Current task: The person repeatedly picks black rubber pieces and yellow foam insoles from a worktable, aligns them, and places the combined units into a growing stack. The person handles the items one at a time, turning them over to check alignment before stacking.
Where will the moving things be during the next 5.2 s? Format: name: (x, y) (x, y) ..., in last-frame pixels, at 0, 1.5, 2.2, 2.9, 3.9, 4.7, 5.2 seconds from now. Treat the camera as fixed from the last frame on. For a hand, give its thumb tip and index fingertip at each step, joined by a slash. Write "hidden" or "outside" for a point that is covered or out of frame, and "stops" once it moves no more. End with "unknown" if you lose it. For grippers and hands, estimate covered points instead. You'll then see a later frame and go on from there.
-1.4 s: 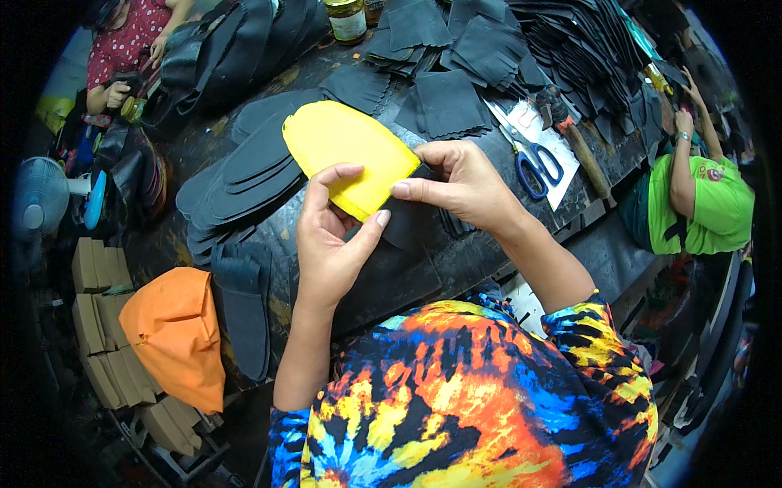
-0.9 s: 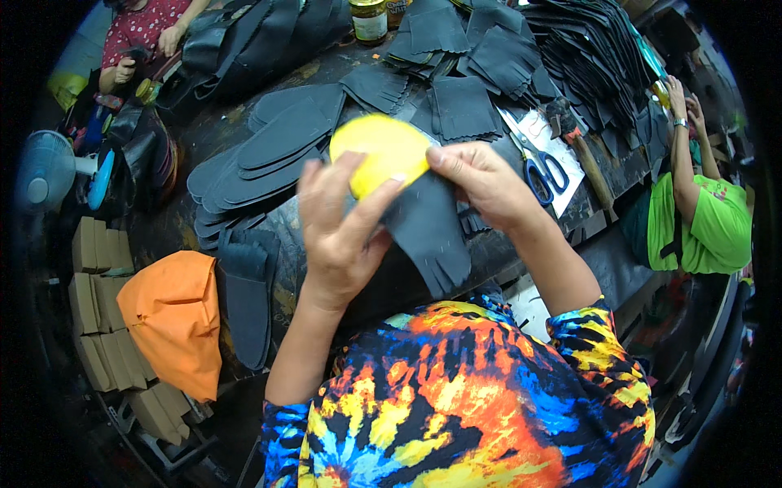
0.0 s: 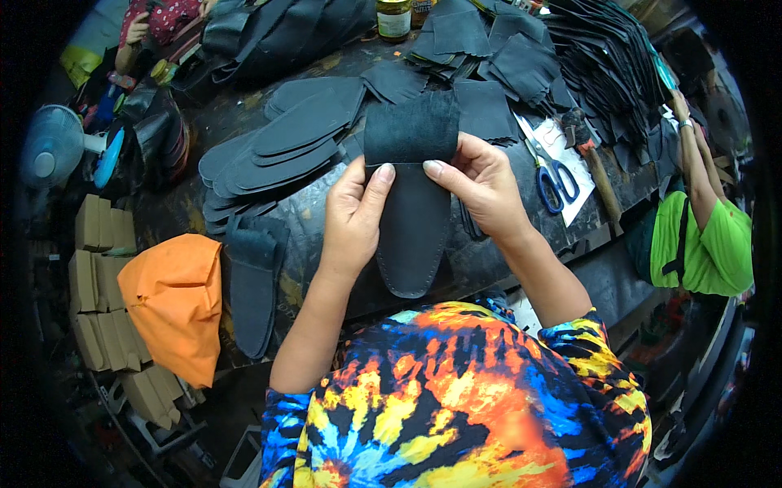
yellow and black insole: (411, 229) (352, 268) (247, 309) stops
black notched rubber piece: (412, 131) (411, 202) (232, 239) (246, 245) stops
wooden-handled hammer: (594, 168) (438, 242) (582, 156) (581, 156) (586, 160) stops
yellow and black insole: (303, 123) (303, 123) (303, 123) (303, 123) (354, 138) (299, 209) (295, 208)
black notched rubber piece: hidden (371, 157) (371, 157) (371, 157) (371, 157) (382, 154) (439, 144)
left hand: (388, 170)/(398, 161) (362, 239)/(344, 214) (224, 285)/(219, 268) (223, 227)/(208, 207) (315, 196)/(294, 157) (314, 229)/(289, 205) (312, 227)/(282, 201)
right hand: (426, 165)/(423, 157) (455, 258)/(451, 232) (580, 169)/(591, 155) (581, 163)/(589, 146) (395, 166)/(386, 145) (402, 140)/(411, 129) (452, 130)/(432, 99)

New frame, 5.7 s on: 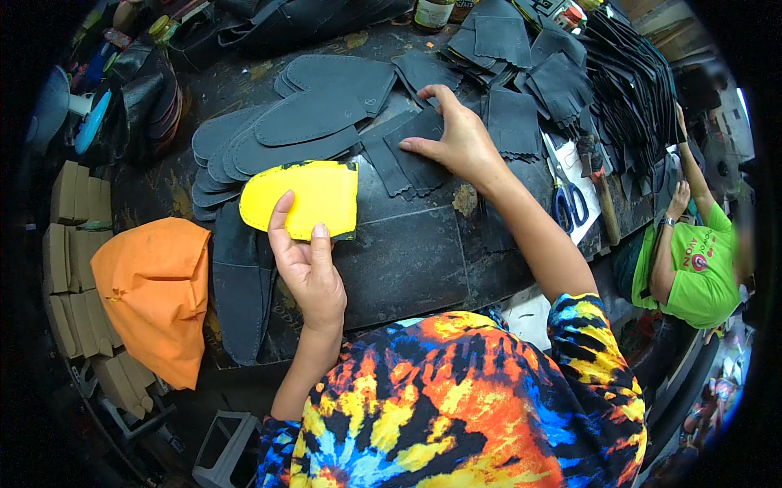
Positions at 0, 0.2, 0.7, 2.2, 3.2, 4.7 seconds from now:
yellow and black insole: (301, 199) (301, 199) (303, 198) (279, 196) (322, 154) (355, 141)
black notched rubber piece: (424, 149) (418, 145) (550, 123) (614, 187) (428, 252) (451, 199)
right hand: (413, 141)/(425, 97) (403, 136)/(411, 100) (563, 101)/(553, 71) (602, 134)/(592, 113) (437, 251)/(439, 230) (424, 194)/(425, 176)

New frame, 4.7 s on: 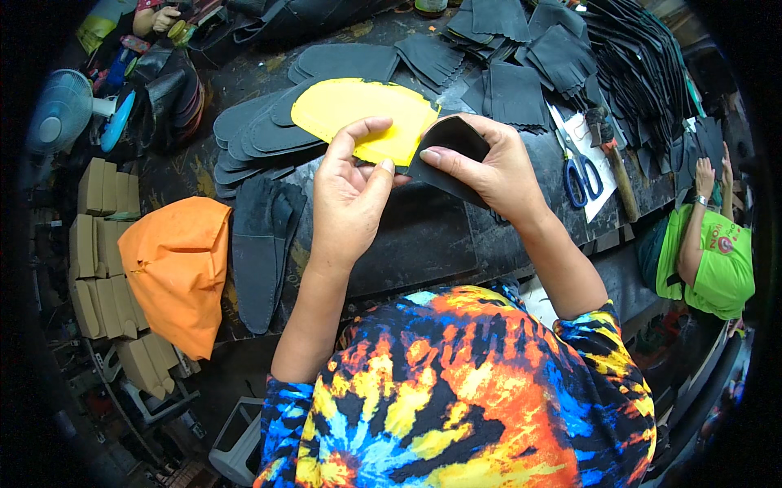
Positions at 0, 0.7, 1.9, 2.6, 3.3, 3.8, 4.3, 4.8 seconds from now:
yellow and black insole: (364, 118) (364, 117) (362, 135) (360, 156) (363, 160) (402, 94) (410, 80) (394, 137)
black notched rubber piece: (452, 159) (454, 153) (454, 184) (439, 198) (441, 200) (431, 202) (431, 185) (442, 206)
left hand: (392, 162)/(385, 120) (393, 159)/(388, 116) (401, 194)/(380, 148) (395, 216)/(377, 172) (398, 220)/(378, 178) (395, 176)/(336, 111) (395, 157)/(391, 136) (387, 179)/(403, 146)
right hand: (427, 157)/(428, 142) (429, 153)/(427, 139) (454, 175)/(461, 157) (445, 169)/(450, 163) (445, 169)/(455, 165) (434, 157)/(428, 153) (449, 133)/(435, 143) (466, 131)/(452, 154)

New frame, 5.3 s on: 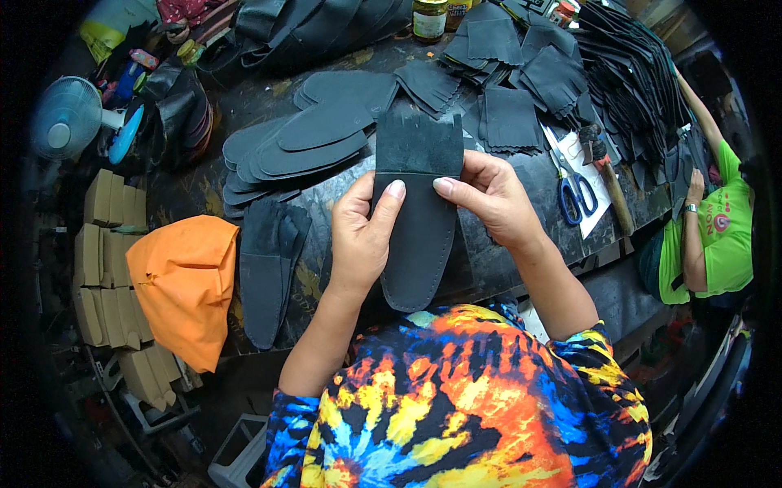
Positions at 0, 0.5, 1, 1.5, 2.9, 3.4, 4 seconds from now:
yellow and black insole: (417, 240) (435, 153) (367, 144) (361, 150) (356, 150) (360, 152) (373, 158)
black notched rubber piece: (419, 144) (481, 87) (471, 164) (438, 153) (449, 153) (449, 154) (457, 165)
left hand: (401, 184)/(412, 180) (359, 208)/(357, 185) (397, 173)/(415, 155) (392, 175)/(399, 156) (416, 190)/(411, 165) (416, 190)/(409, 168) (417, 200)/(409, 170)
right hand: (437, 187)/(431, 180) (476, 149)/(473, 126) (510, 146)/(497, 103) (437, 199)/(441, 180) (449, 187)/(452, 179) (447, 202)/(445, 192) (451, 218)/(442, 205)

